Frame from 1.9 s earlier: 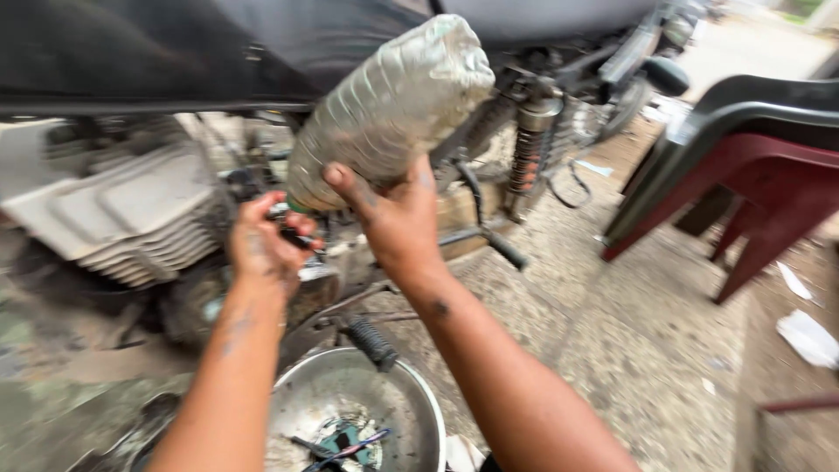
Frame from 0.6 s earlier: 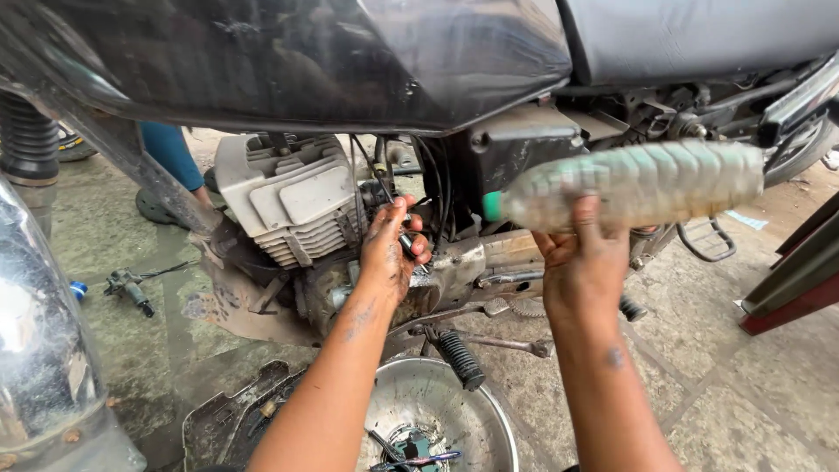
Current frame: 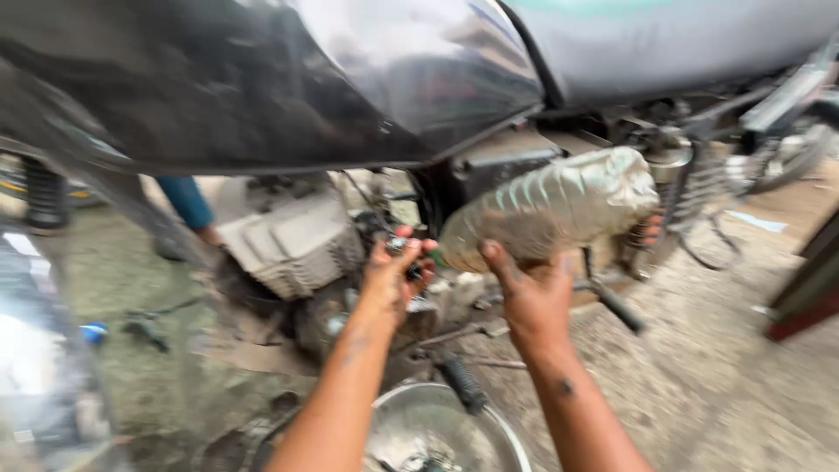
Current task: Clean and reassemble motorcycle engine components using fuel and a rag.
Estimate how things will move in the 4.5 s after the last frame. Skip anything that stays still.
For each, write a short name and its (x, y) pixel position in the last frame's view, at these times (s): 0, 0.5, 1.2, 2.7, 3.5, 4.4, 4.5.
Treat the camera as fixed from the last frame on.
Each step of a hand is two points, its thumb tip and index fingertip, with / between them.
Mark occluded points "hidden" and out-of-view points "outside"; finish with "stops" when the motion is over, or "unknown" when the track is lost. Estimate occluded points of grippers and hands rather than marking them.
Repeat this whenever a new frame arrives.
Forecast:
clear plastic bottle with green cap: (548, 210) (542, 206) (563, 211) (583, 214) (551, 163) (523, 171) (528, 170)
carburetor throttle slide on cable: (406, 257) (397, 249) (411, 256) (393, 259) (394, 264) (400, 272) (401, 275)
left hand: (410, 244)/(401, 232) (410, 249)/(404, 241) (402, 248)/(416, 236) (389, 245)/(388, 235) (369, 225)/(391, 226) stops
right hand: (488, 241)/(506, 219) (476, 243)/(501, 214) (492, 245)/(511, 220) (567, 214)/(569, 209) (475, 200)/(510, 165) (448, 211)/(475, 185) (444, 213)/(466, 190)

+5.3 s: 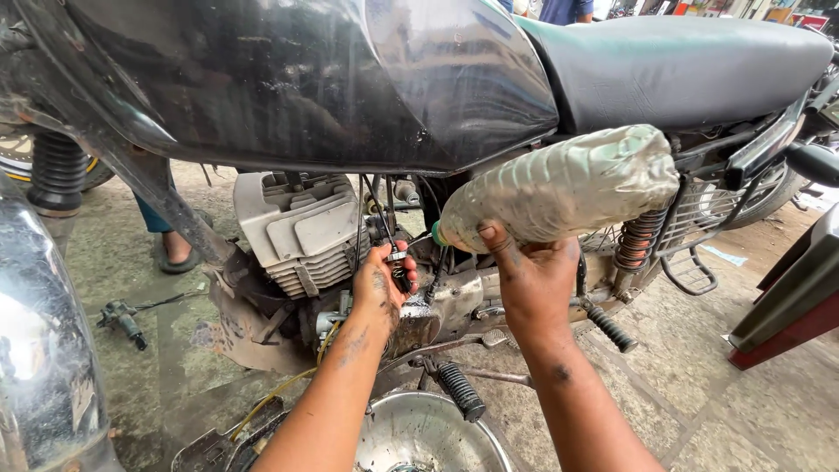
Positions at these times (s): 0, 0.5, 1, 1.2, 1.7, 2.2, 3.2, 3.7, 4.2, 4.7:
clear plastic bottle with green cap: (557, 190) (579, 221) (581, 218) (579, 219) (599, 217) (595, 219) (551, 267) (591, 227) (555, 180) (549, 175)
carburetor throttle slide on cable: (399, 271) (402, 269) (409, 267) (410, 264) (415, 259) (411, 259) (411, 260) (414, 254) (422, 256) (427, 259)
left hand: (388, 246)/(403, 247) (388, 240)/(404, 243) (398, 266)/(413, 249) (402, 261)/(413, 247) (413, 252)/(418, 253) (411, 245)/(413, 257) (405, 258)/(417, 247) (415, 253)/(414, 242) (427, 260)/(414, 233) (409, 236)/(428, 231)
right hand: (484, 227)/(506, 201) (511, 248)/(541, 216) (511, 247)/(548, 215) (514, 251)/(541, 222) (531, 246)/(559, 217) (533, 245)/(567, 210) (552, 259)/(529, 258) (545, 239)/(563, 219) (490, 217)/(515, 189) (486, 214)/(513, 186)

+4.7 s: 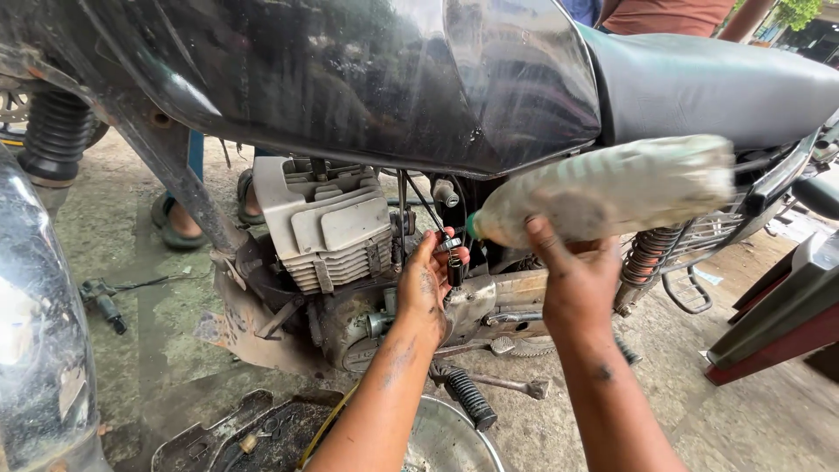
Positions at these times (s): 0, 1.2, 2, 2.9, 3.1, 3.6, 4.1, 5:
clear plastic bottle with green cap: (603, 190) (517, 253) (560, 290) (573, 333) (588, 356) (531, 302) (593, 363) (533, 328)
carburetor throttle slide on cable: (454, 262) hidden (455, 225) stops
left hand: (434, 237)/(453, 233) (541, 321)/(526, 291) (571, 361)/(558, 324) (581, 391)/(552, 345) (566, 388)/(550, 341) (549, 361)/(535, 332) (576, 420)/(558, 378) (550, 385)/(527, 355)
right hand: (534, 223)/(560, 197) (588, 344)/(512, 333) (513, 370)/(499, 384) (541, 365)/(519, 357) (561, 357)/(523, 349) (503, 380)/(492, 377) (544, 373)/(525, 359) (646, 387)/(570, 338)

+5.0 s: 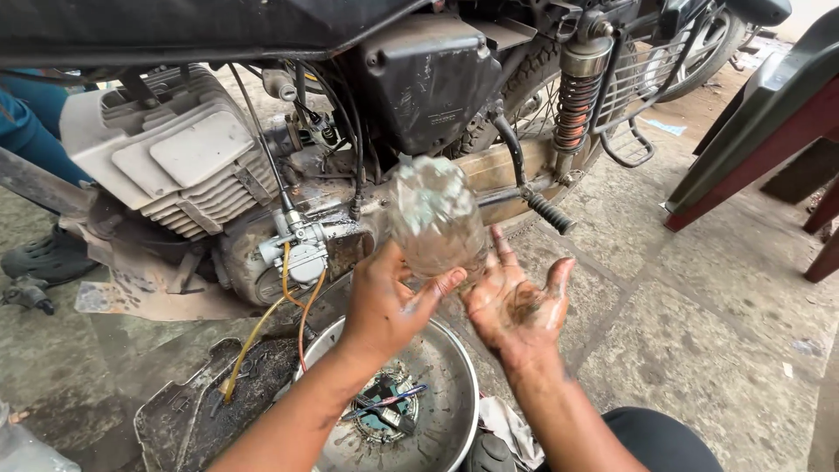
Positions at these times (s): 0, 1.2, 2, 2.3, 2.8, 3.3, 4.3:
clear plastic bottle with green cap: (438, 223) (394, 274) (386, 216) (374, 214) (421, 235) (380, 199) (367, 185)
left hand: (462, 278)/(440, 254) (424, 294)/(435, 265) (425, 268)/(408, 244) (421, 273)/(406, 251) (436, 278)/(421, 253) (421, 255)/(400, 240) (402, 246)/(380, 224)
right hand: (579, 256)/(492, 226) (553, 249)/(458, 225) (420, 320)/(429, 289) (422, 308)/(431, 312) (491, 268)/(446, 265) (486, 260)/(412, 264) (397, 276)/(400, 264)

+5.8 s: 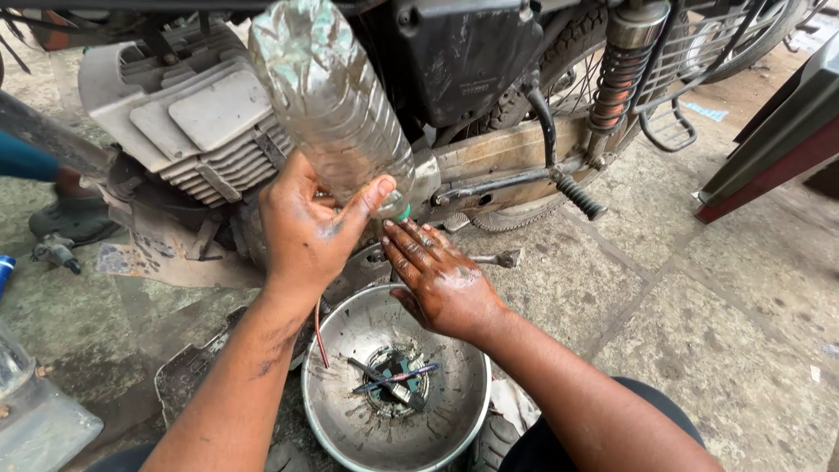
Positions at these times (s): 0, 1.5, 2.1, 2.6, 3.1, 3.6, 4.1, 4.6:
clear plastic bottle with green cap: (334, 108) (472, 179) (551, 182) (570, 180) (576, 194) (595, 293) (471, 333) (463, 341)
left hand: (386, 182)/(356, 161) (472, 243)/(431, 219) (436, 253)/(448, 256) (420, 262)/(445, 269) (435, 270)/(442, 272) (457, 333)/(445, 338) (327, 371)/(306, 356) (325, 385)/(318, 379)
right hand: (392, 294)/(385, 239) (473, 268)/(456, 266) (517, 230)/(515, 205) (520, 228)/(529, 204) (529, 239)/(537, 210) (584, 284)/(571, 290) (483, 337)/(483, 343) (475, 337)/(479, 352)

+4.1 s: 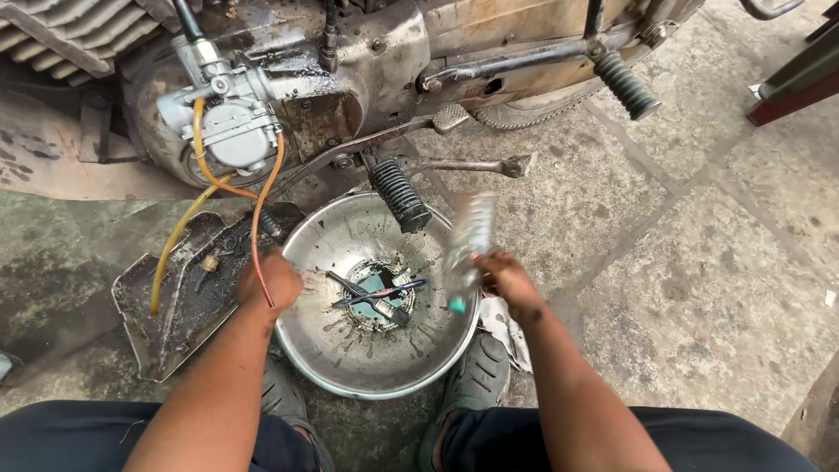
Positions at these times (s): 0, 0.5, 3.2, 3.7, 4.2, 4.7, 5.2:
clear plastic bottle with green cap: (469, 246) (459, 255) (734, 66) (771, 30) outside outside (644, 35)
left hand: (307, 275)/(284, 258) (307, 288)/(301, 281) unknown
right hand: (483, 252)/(481, 258) (473, 252)/(476, 267) (753, 75)/(687, 83) (809, 44)/(763, 38) outside (565, 115)/(587, 60) (542, 136)/(578, 65)

